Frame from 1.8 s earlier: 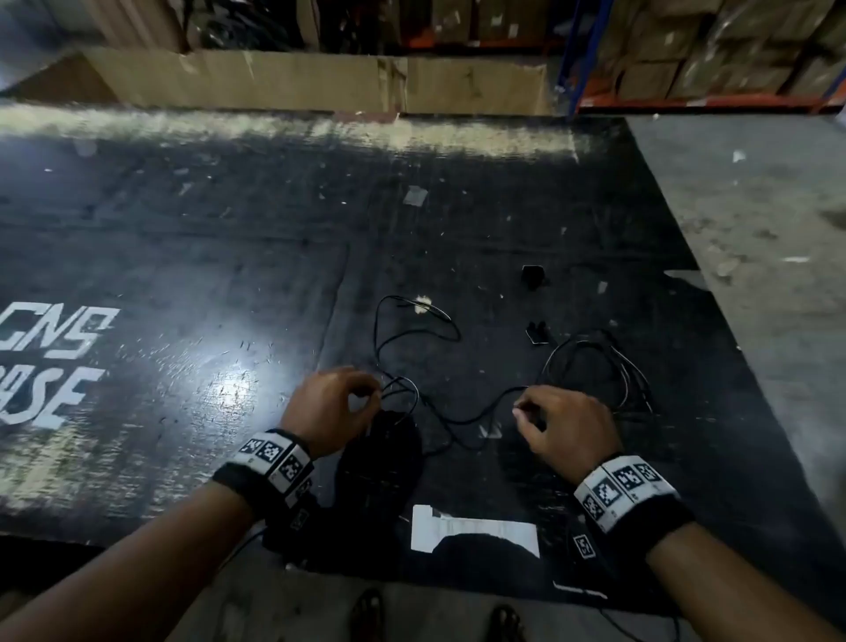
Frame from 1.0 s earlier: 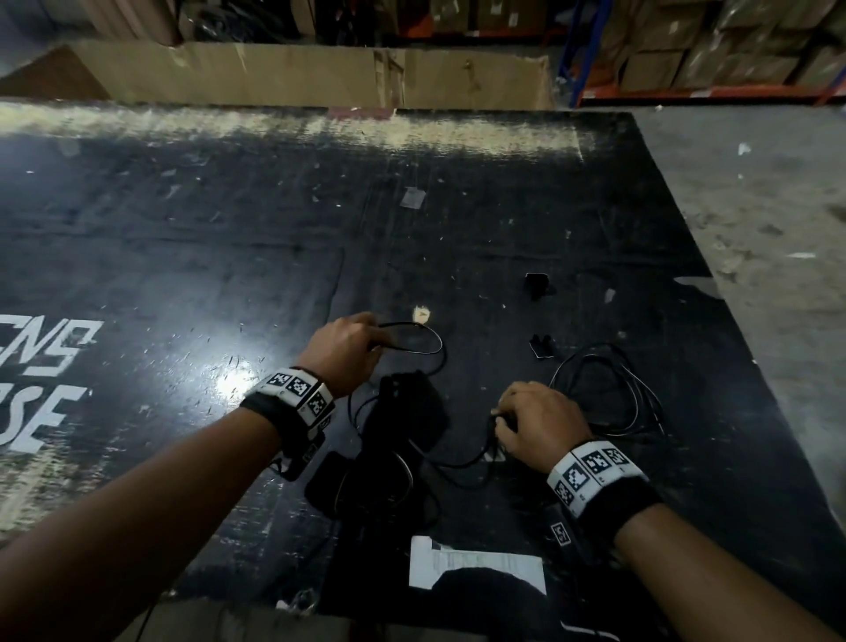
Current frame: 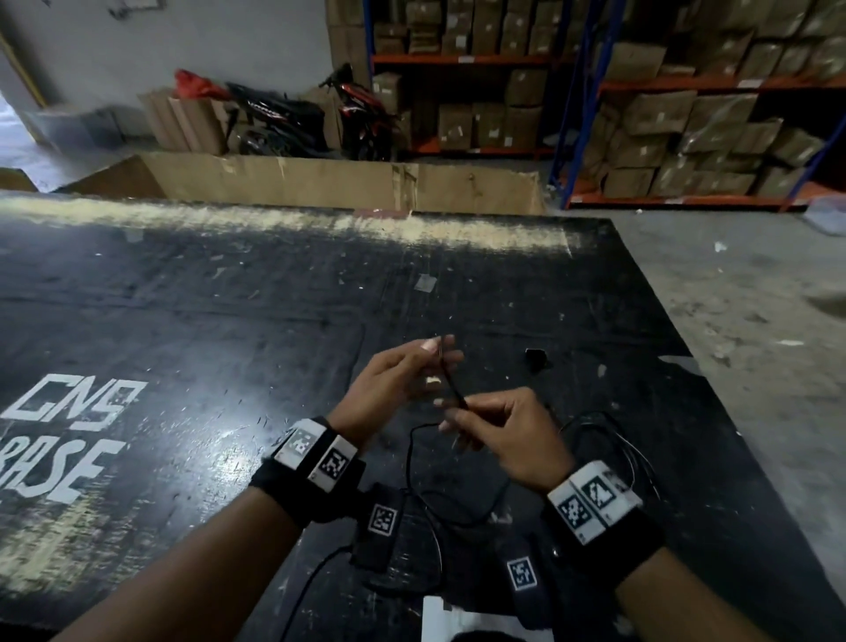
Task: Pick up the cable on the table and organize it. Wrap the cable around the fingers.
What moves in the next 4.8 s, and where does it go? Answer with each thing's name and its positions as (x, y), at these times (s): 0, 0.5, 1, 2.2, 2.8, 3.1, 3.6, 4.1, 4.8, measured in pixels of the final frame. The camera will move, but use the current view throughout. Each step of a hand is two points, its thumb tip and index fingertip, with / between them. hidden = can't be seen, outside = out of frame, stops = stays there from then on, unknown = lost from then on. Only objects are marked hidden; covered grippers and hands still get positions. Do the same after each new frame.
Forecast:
black cable: (430, 443) (450, 424) (448, 405) (461, 404) (404, 333) (386, 303) (433, 423) (397, 349) (447, 406)
left hand: (427, 346)/(451, 345) (436, 351)/(469, 357) (400, 290)/(444, 291) (465, 391)/(508, 383) (370, 276)/(407, 250) (343, 234)/(391, 205) (442, 391)/(486, 391) (384, 301)/(416, 284) (455, 373)/(504, 366)
right hand: (451, 409)/(442, 409) (443, 442)/(433, 436) (453, 425)/(431, 441) (477, 307)/(490, 323) (466, 387)/(436, 425) (462, 425)/(456, 470) (458, 337)/(479, 347) (454, 384)/(422, 385) (466, 346)/(475, 364)

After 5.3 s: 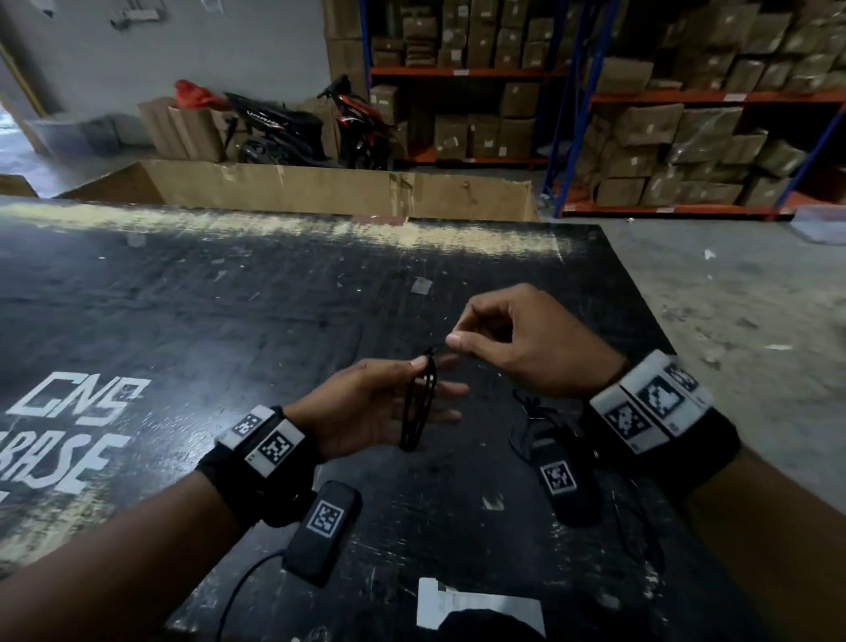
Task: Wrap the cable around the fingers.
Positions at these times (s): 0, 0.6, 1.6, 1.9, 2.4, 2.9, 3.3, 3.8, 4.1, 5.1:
black cable: (418, 402) (404, 319) (405, 396) (388, 325) (429, 356) (420, 405) (428, 425) (403, 357) (387, 333) (407, 405)
left hand: (425, 365)/(454, 364) (387, 270)/(429, 254) (401, 357)/(435, 357) (369, 282)/(408, 266) (414, 310)/(464, 295) (417, 364)/(451, 357) (436, 395)/(463, 397) (392, 319)/(422, 305) (364, 296)/(401, 280) (406, 368)/(434, 369)
right hand: (448, 337)/(457, 350) (436, 428)/(423, 463) (449, 364)/(433, 354) (446, 420)/(420, 435) (473, 392)/(470, 422) (445, 314)/(466, 343) (442, 321)/(466, 348) (427, 392)/(411, 420) (440, 430)/(426, 460) (428, 363)/(427, 378)

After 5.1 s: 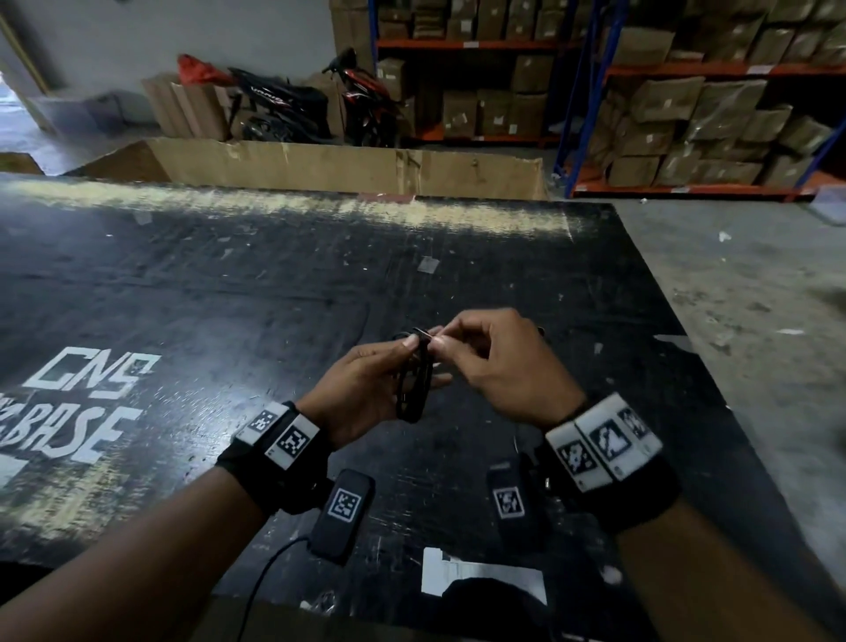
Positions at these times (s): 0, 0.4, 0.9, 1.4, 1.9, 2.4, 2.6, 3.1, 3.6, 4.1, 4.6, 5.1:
black cable: (414, 379) (399, 321) (442, 395) (417, 388) (398, 332) (405, 308) (412, 352) (410, 378) (393, 315) (441, 435) (417, 404) (419, 383)
left hand: (412, 342)/(441, 344) (381, 282)/(416, 267) (443, 358)/(485, 357) (422, 357)/(449, 366) (382, 305)/(415, 293) (386, 275)/(430, 255) (406, 317)/(456, 303) (402, 348)/(430, 344) (367, 284)/(405, 262) (439, 404)/(480, 397) (417, 378)/(442, 376) (425, 363)/(435, 333)
right hand: (435, 336)/(434, 352) (442, 411)/(423, 432) (453, 365)/(454, 369) (431, 332)/(434, 345) (448, 360)/(429, 370) (435, 404)/(429, 427) (442, 366)/(454, 388) (432, 320)/(436, 334) (456, 413)/(433, 430) (446, 373)/(453, 382) (457, 360)/(435, 362) (436, 394)/(443, 410)

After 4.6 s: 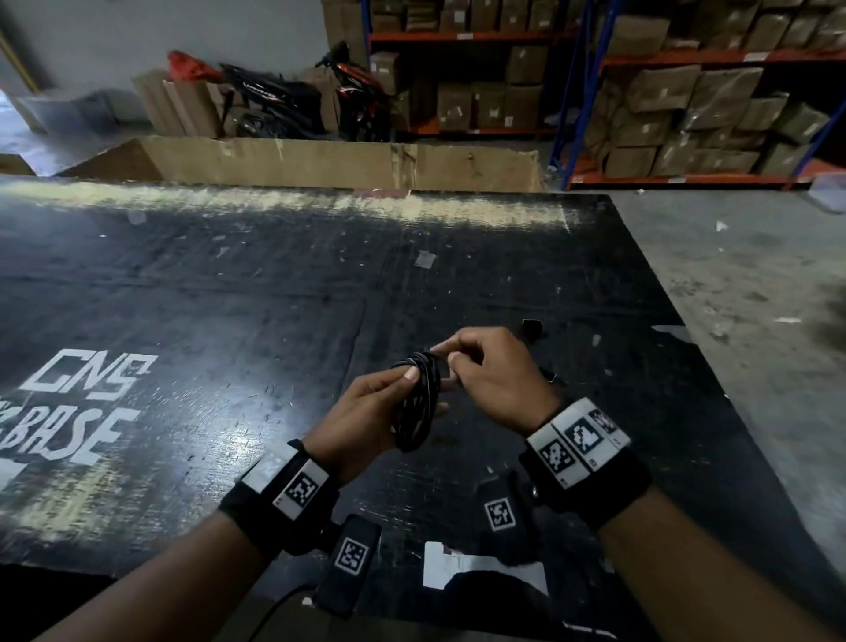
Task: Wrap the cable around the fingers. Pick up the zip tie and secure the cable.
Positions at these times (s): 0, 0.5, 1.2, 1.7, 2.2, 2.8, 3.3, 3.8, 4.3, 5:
black cable: (415, 400) (417, 378) (434, 434) (481, 437) (490, 429) (466, 403) (467, 374) (489, 349) (488, 355) (491, 370)
black strap tie: (547, 376) (547, 376) (547, 376) (547, 376) (547, 376) (541, 368) (535, 351) (491, 378) (483, 372) (471, 348)
left hand: (414, 373)/(440, 371) (422, 358)/(432, 327) (437, 402)/(456, 393) (458, 402)/(475, 434) (459, 395)/(477, 419) (441, 377)/(452, 391) (439, 355)/(451, 371) (475, 351)/(478, 369) (470, 366)/(476, 375) (462, 357)/(472, 355)
right hand: (455, 355)/(433, 357) (434, 389)/(441, 405) (451, 408)/(438, 377) (501, 417)/(506, 404) (508, 408)/(515, 398) (553, 372)/(531, 356) (537, 347)/(537, 344) (487, 366)/(499, 367) (486, 356)/(467, 349) (482, 375)/(489, 375)

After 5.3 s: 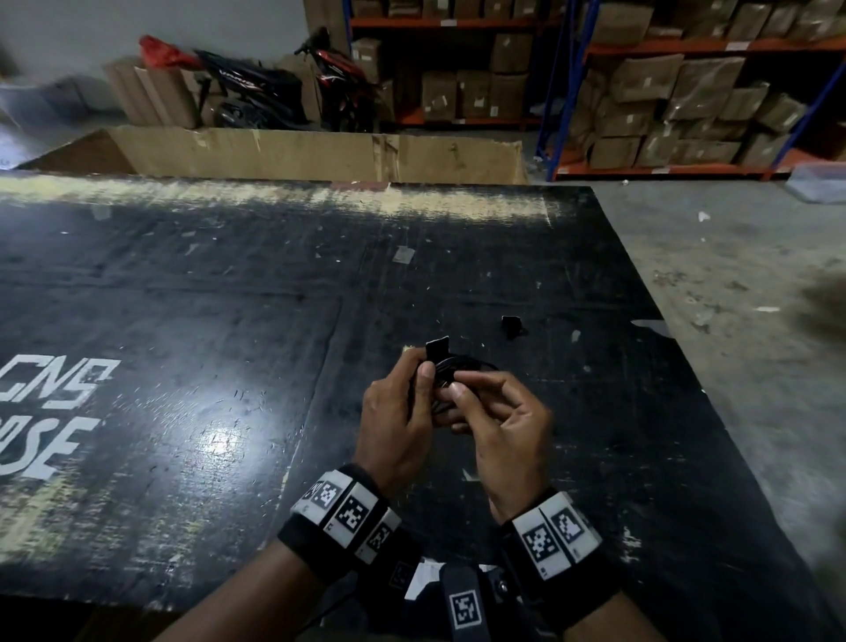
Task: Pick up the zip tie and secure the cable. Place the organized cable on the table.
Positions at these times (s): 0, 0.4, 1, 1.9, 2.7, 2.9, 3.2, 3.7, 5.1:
black cable: (456, 379) (458, 395) (458, 417) (460, 431) (454, 364) (462, 379) (466, 411) (453, 415) (425, 369)
black strap tie: (439, 351) (449, 360) (461, 379) (469, 400) (411, 338) (424, 375) (458, 385) (457, 380) (420, 394)
left hand: (428, 363)/(443, 358) (434, 367)/(447, 366) (450, 386)/(459, 395) (461, 396)/(448, 409) (411, 363)/(425, 358) (396, 357)/(413, 355) (470, 373)/(459, 390) (445, 360)/(442, 394) (408, 349)/(418, 365)
right hand: (455, 388)/(460, 380) (466, 386)/(467, 376) (471, 382)/(477, 375) (472, 398)/(475, 394) (477, 363)/(475, 361) (480, 367)/(478, 367) (467, 393)/(460, 394) (465, 396)/(470, 379) (498, 327)/(494, 323)

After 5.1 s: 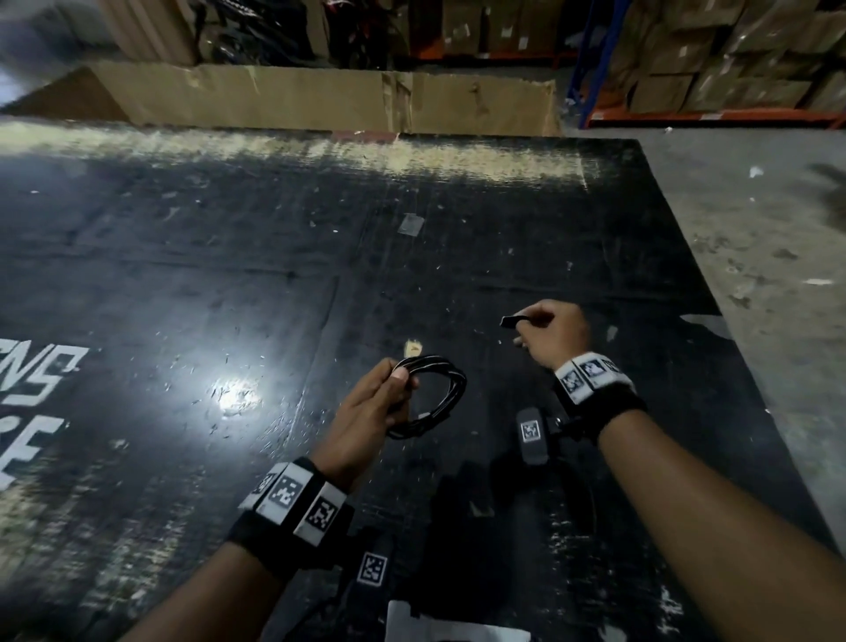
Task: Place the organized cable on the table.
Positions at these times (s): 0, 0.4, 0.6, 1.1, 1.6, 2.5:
black cable: (426, 394) (441, 374) (463, 382) (475, 408) (471, 417) (469, 449)
black strap tie: (518, 322) (464, 412) (469, 419) (465, 385) (461, 390) (488, 426)
left hand: (405, 370)/(417, 388) (425, 370)/(424, 395) (449, 392)/(442, 413) (461, 421)/(457, 406) (447, 405)/(470, 392) (464, 431)/(473, 435)
right hand: (519, 327)/(514, 324) (473, 420)/(487, 415) (464, 405)/(475, 401) (481, 420)/(512, 422) (470, 449)/(481, 432) (492, 420)/(512, 406)

